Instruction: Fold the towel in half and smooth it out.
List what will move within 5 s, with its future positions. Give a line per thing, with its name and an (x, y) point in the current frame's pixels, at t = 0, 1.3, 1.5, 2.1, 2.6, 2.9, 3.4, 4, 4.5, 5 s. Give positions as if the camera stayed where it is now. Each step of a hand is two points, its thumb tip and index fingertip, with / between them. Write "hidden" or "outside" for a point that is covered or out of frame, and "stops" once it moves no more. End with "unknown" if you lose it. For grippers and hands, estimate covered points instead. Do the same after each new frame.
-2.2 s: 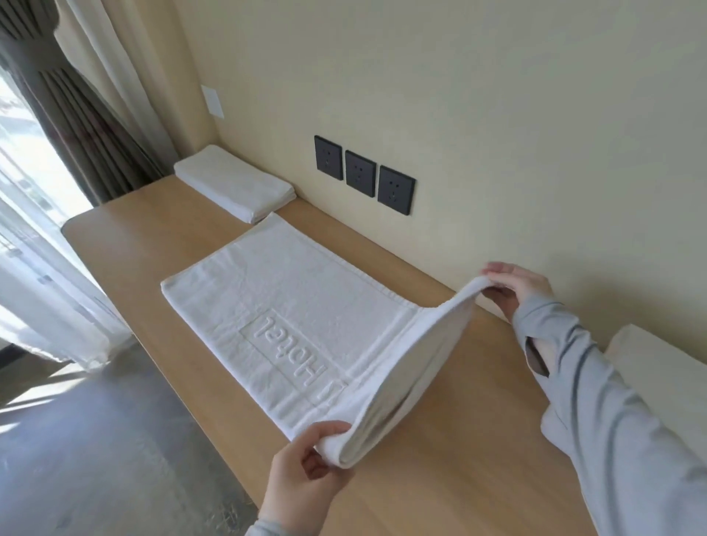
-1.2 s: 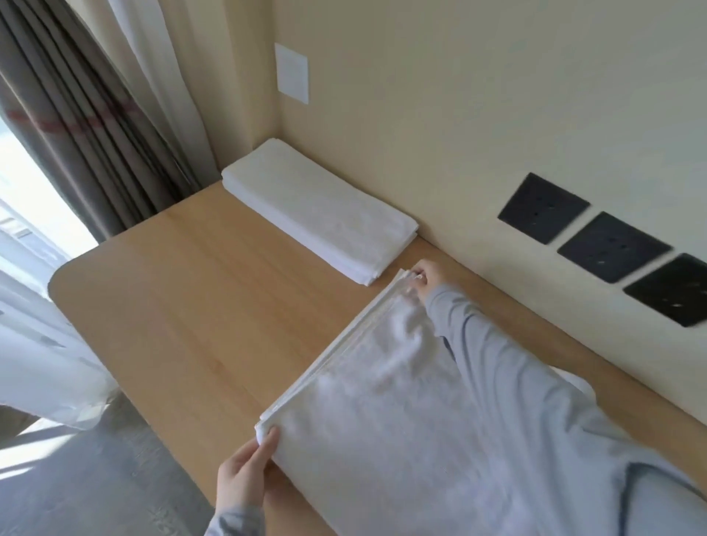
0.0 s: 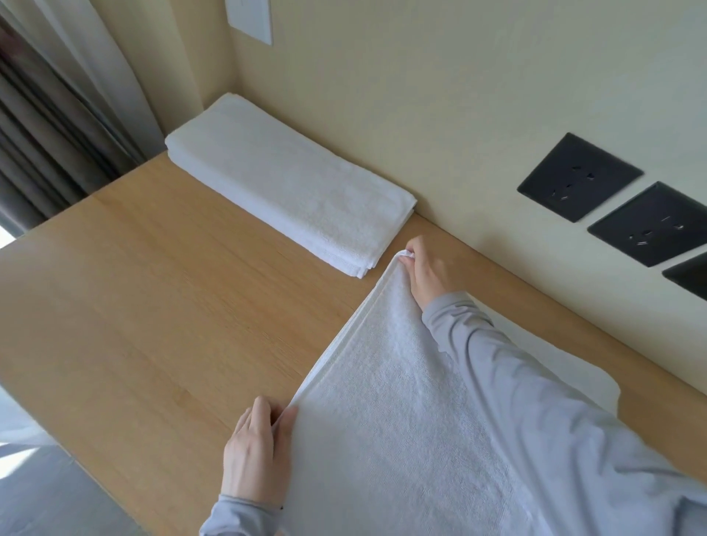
white hotel towel: (414, 425) (439, 440) (435, 449) (433, 447) (433, 455) (456, 474) outside outside outside outside
left hand: (287, 410)/(282, 428) (363, 434)/(327, 388) (368, 431)/(328, 384) (460, 528)/(397, 482) outside outside (527, 474)/(488, 453) outside/(513, 514) outside outside
right hand: (404, 253)/(412, 256) (454, 414)/(442, 367) (528, 363)/(527, 314) (565, 424)/(549, 366) (486, 326)/(498, 314) (497, 333)/(538, 330) outside outside outside outside

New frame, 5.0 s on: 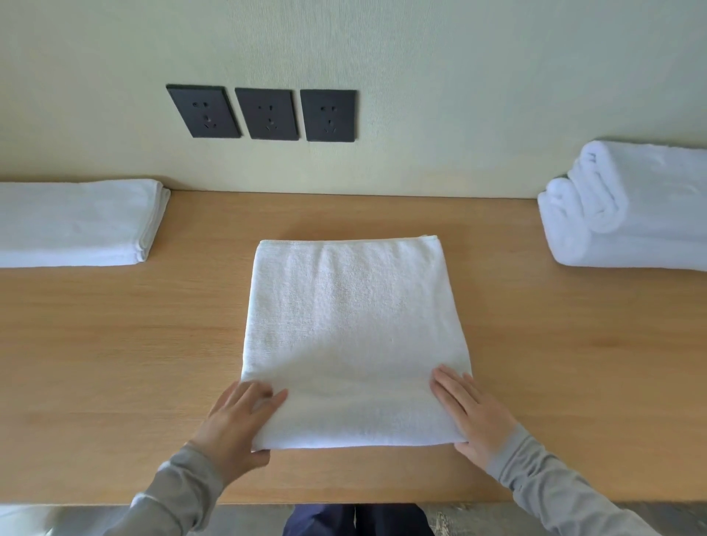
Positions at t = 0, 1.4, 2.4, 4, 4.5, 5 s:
white hotel towel: (353, 343) (345, 287) (336, 282) hidden hidden hidden
left hand: (259, 471)/(285, 397) (273, 247)/(264, 269) (287, 270)/(274, 239) unknown
right hand: (466, 467)/(440, 399) (433, 249)/(441, 256) (401, 271)/(415, 242) unknown

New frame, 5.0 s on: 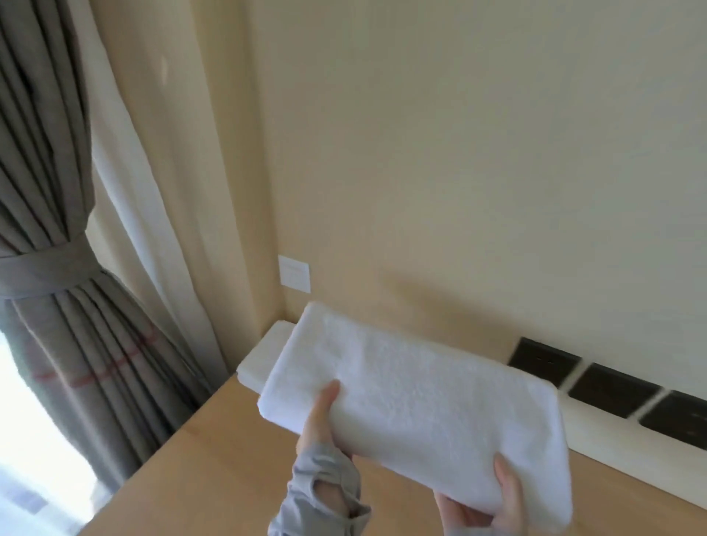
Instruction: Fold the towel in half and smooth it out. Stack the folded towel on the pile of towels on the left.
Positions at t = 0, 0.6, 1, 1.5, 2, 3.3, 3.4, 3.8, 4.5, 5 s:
white hotel towel: hidden (314, 354) (313, 350) (323, 345) (329, 349) (336, 368) stops

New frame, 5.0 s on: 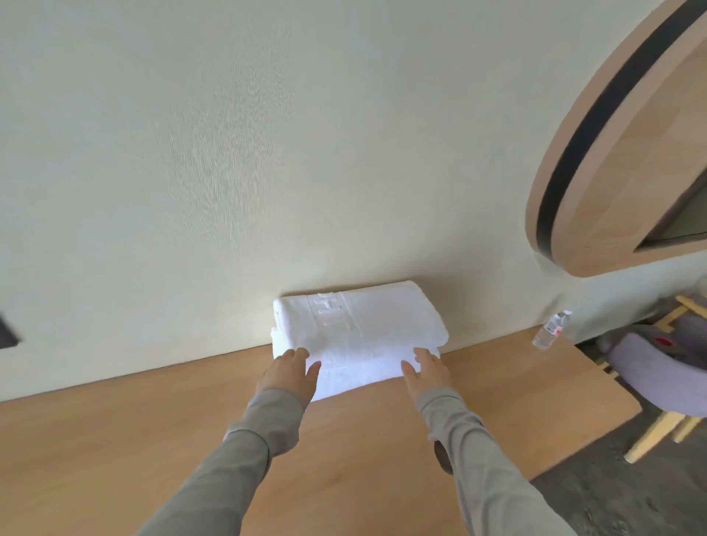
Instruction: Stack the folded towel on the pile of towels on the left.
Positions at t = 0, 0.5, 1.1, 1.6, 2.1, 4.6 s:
white towel with embossed letters: (359, 325) (367, 323) (368, 317) (355, 297) (41, 393) outside
left hand: (316, 358)/(307, 353) (330, 337)/(336, 365) (326, 320)/(324, 340) (305, 307)/(301, 315) outside unknown
right hand: (404, 361)/(413, 349) (414, 338)/(421, 352) (415, 305)/(407, 311) (404, 283)/(399, 286) (176, 317)/(175, 320) outside

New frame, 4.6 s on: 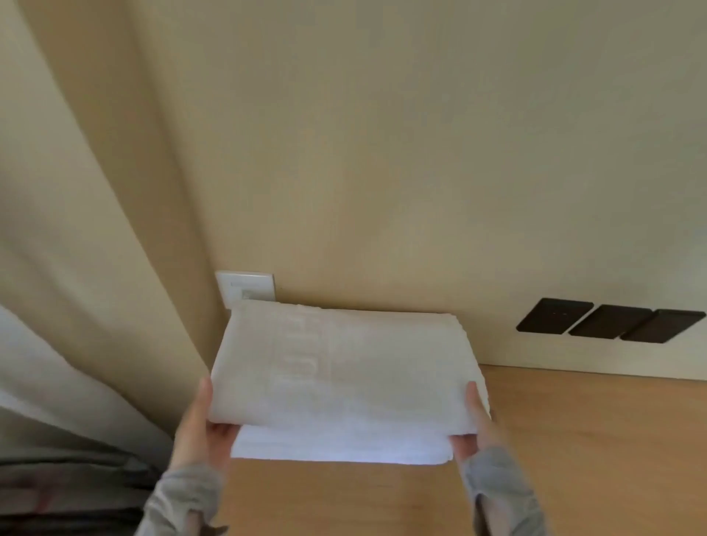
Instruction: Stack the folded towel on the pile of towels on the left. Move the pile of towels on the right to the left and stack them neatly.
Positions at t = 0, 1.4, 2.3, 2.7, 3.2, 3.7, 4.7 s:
white towel with embossed letters: (348, 368) (341, 366) (420, 365) stops
left hand: (213, 373)/(235, 369) (339, 350)/(330, 313) outside outside outside outside outside
right hand: (461, 383)/(455, 390) (387, 359)/(399, 327) outside unknown

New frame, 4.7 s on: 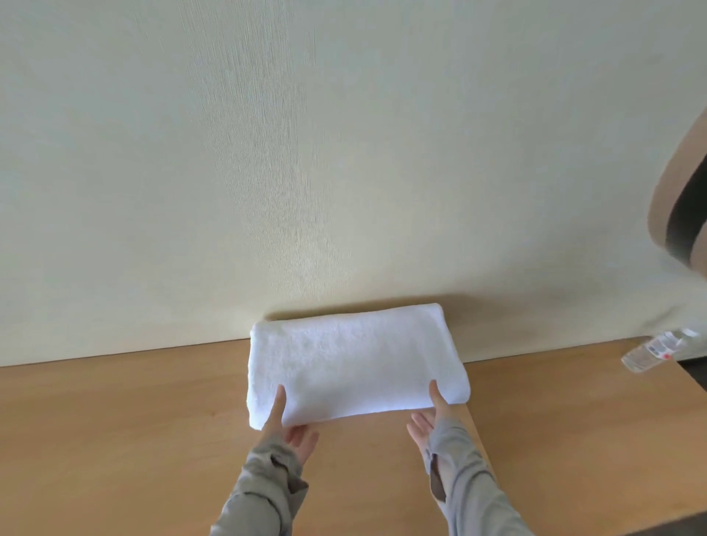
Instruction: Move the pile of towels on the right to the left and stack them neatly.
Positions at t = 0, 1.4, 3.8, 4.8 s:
plain white folded towel: (356, 365) (158, 366) outside outside
left hand: (290, 382)/(302, 410) outside/(18, 458) outside outside
right hand: (424, 380)/(419, 403) (268, 328)/(266, 339) outside outside

